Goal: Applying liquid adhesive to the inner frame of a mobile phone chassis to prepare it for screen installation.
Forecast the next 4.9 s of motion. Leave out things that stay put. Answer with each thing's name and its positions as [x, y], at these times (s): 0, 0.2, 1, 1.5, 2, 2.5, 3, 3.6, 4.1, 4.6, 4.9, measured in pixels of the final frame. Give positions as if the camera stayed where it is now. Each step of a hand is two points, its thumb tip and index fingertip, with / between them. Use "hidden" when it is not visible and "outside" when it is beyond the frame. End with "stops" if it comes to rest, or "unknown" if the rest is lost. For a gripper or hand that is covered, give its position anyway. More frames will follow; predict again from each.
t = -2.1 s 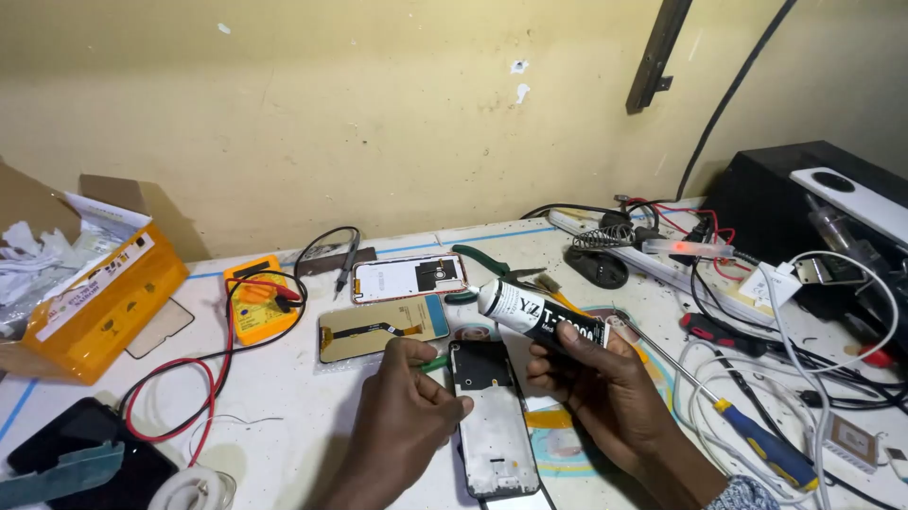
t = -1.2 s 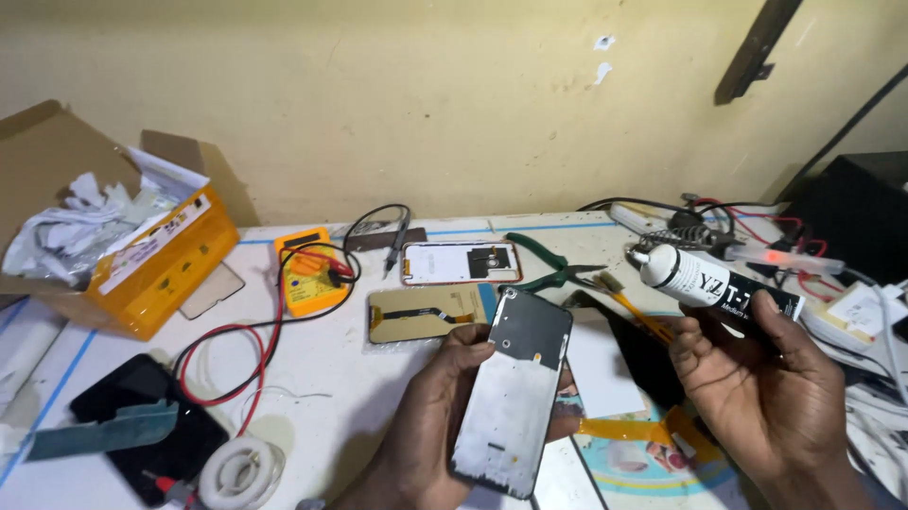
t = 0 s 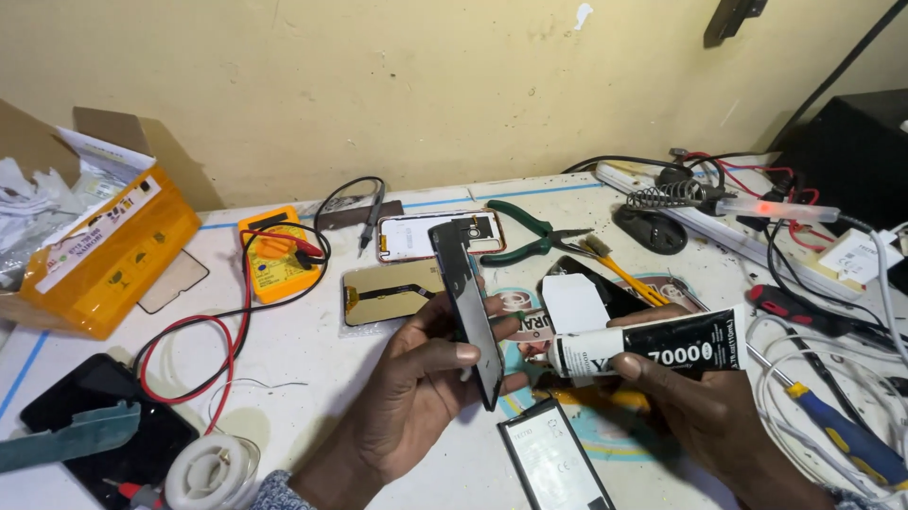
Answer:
black and silver phone chassis: [470, 312] [469, 306] [467, 310] [457, 325] [451, 325] [453, 325] [450, 323] [431, 332] stops
black and white adhesive tube: [645, 347] [639, 357] [619, 351] [636, 345] [640, 348] [644, 351] [635, 362] [634, 362] [611, 370] stops
left hand: [476, 354]/[481, 296] [471, 353]/[489, 288] [460, 343]/[489, 296] [523, 371]/[513, 324] [511, 353]/[510, 315] [516, 375]/[509, 323] [520, 377]/[507, 323] [468, 315]/[486, 317] [481, 317]/[508, 311] [479, 313]/[506, 316] [478, 313]/[507, 321]
right hand: [623, 356]/[605, 326] [612, 364]/[605, 345] [634, 394]/[598, 347] [627, 346]/[623, 368] [626, 348]/[619, 362] [628, 354]/[606, 342] [618, 368]/[604, 352] [608, 371]/[598, 340] [576, 375]/[595, 369] [576, 375]/[598, 374] [574, 376]/[599, 379]

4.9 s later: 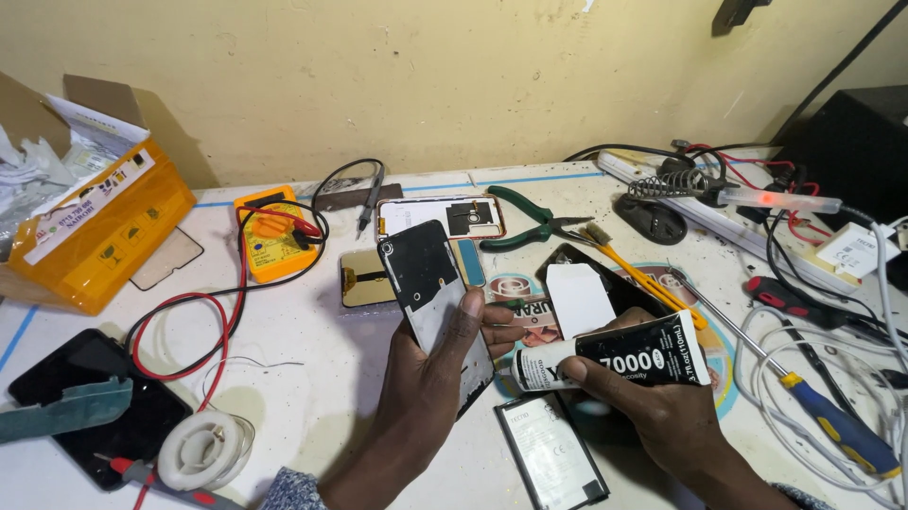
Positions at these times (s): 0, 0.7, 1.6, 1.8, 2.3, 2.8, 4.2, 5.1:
black and white adhesive tube: [607, 356] [607, 360] [607, 358] [608, 358] [610, 358] [648, 336] [635, 332] [634, 331]
left hand: [479, 294]/[507, 304] [479, 295]/[501, 297] [479, 294]/[508, 308] [478, 294]/[500, 299] [478, 293]/[505, 300] [455, 331]/[464, 276] [480, 315]/[489, 320] [480, 316]/[478, 313]
right hand: [572, 361]/[597, 365] [572, 365]/[603, 370] [572, 361]/[594, 367] [570, 363]/[594, 370] [573, 362]/[597, 367] [627, 336]/[618, 302] [609, 334]/[608, 323] [606, 329]/[606, 320]

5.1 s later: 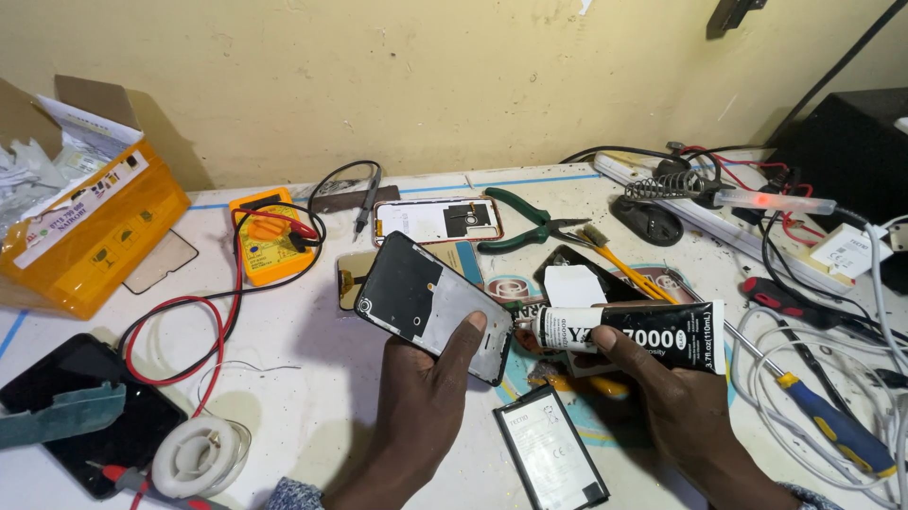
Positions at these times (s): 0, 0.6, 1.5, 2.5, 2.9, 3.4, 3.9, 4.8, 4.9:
black and white adhesive tube: [630, 333] [627, 339] [625, 340] [621, 346] [620, 349] stops
right hand: [601, 331]/[601, 322] [599, 339]/[602, 322] [600, 344]/[603, 331] [596, 351]/[596, 343] [596, 354]/[597, 349] [594, 360]/[593, 346] [594, 362]/[592, 349] [593, 359]/[599, 348] [593, 361]/[601, 352]

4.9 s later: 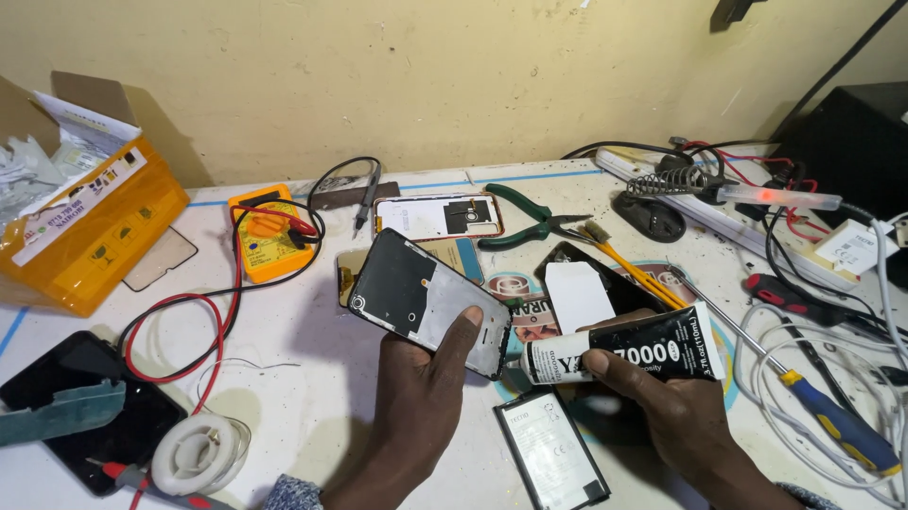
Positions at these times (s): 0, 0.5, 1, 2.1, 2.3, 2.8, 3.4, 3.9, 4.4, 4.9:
black and white adhesive tube: [619, 351] [618, 355] [615, 360] [613, 360] [614, 360] [614, 360] [612, 360] [616, 357] [613, 360] [650, 335]
left hand: [473, 313]/[482, 304] [476, 314]/[485, 306] [474, 312]/[475, 302] [473, 312]/[477, 301] [473, 314]/[478, 316] [473, 313]/[480, 308] [474, 313]/[478, 335] [474, 313]/[484, 324] [476, 313]/[479, 303] [469, 309]/[479, 303]
right hand: [594, 357]/[603, 348] [594, 359]/[593, 345] [590, 364]/[585, 350] [588, 366]/[585, 352] [588, 364]/[587, 352] [590, 364]/[584, 351] [586, 364]/[582, 355] [590, 363]/[596, 350] [589, 365]/[586, 350] [638, 334]/[628, 353]

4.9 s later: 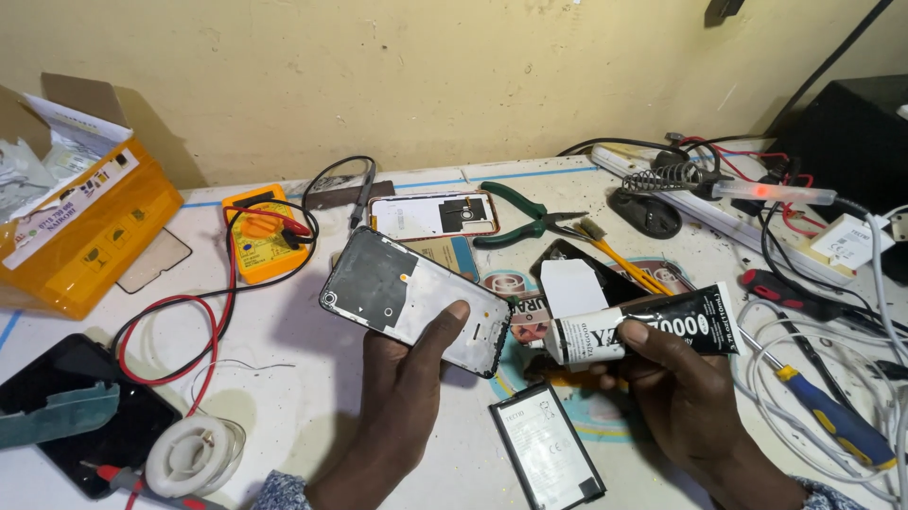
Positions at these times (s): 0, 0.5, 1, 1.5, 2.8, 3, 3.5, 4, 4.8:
black and silver phone chassis: [416, 300] [423, 301] [425, 302] [425, 302] [425, 302] [426, 301] [431, 311] [441, 329] [439, 338]
black and white adhesive tube: [644, 331] [644, 333] [629, 336] [623, 339] [633, 327] [635, 323] [662, 309] [629, 344] [596, 376]
left hand: [461, 308]/[471, 302] [471, 312]/[474, 281] [472, 314]/[478, 289] [472, 312]/[475, 290] [471, 313]/[477, 295] [470, 312]/[474, 291] [469, 323]/[454, 312] [415, 269]/[441, 283] [433, 275]/[473, 246]
right hand: [632, 331]/[622, 350] [626, 335]/[620, 344] [607, 339]/[612, 337] [601, 341]/[599, 344] [608, 329]/[602, 339] [610, 324]/[601, 330] [656, 300]/[635, 322] [615, 351]/[597, 324] [577, 384]/[572, 362]

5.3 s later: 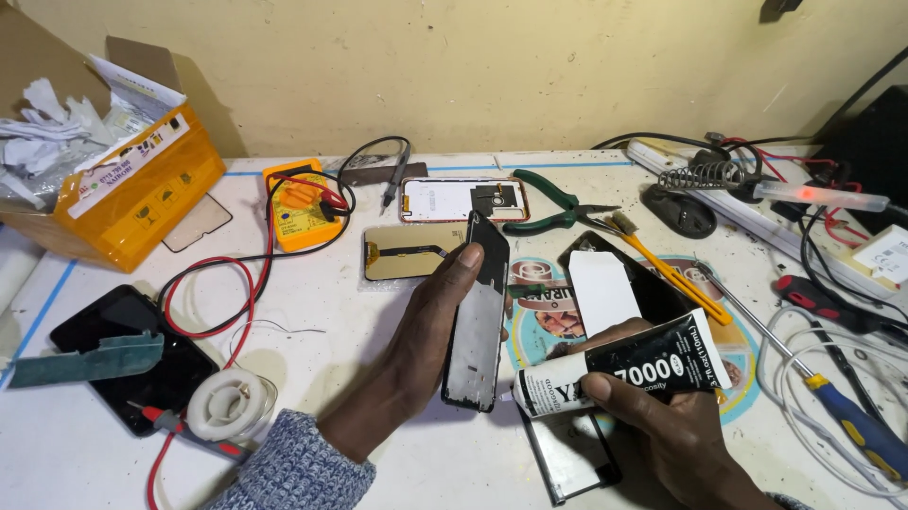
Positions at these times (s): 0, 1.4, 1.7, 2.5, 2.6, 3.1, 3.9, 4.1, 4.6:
left hand: [474, 248]/[528, 239] [468, 248]/[510, 275] [470, 249]/[510, 280] [468, 250]/[501, 285] [468, 248]/[507, 284] [471, 247]/[514, 273] [471, 249]/[508, 285] [471, 249]/[506, 284] [471, 251]/[514, 278]
right hand: [590, 377]/[581, 360] [595, 371]/[596, 351] [593, 369]/[594, 353] [595, 370]/[598, 349] [598, 365]/[604, 347] [599, 363]/[596, 343] [599, 363]/[598, 338] stops

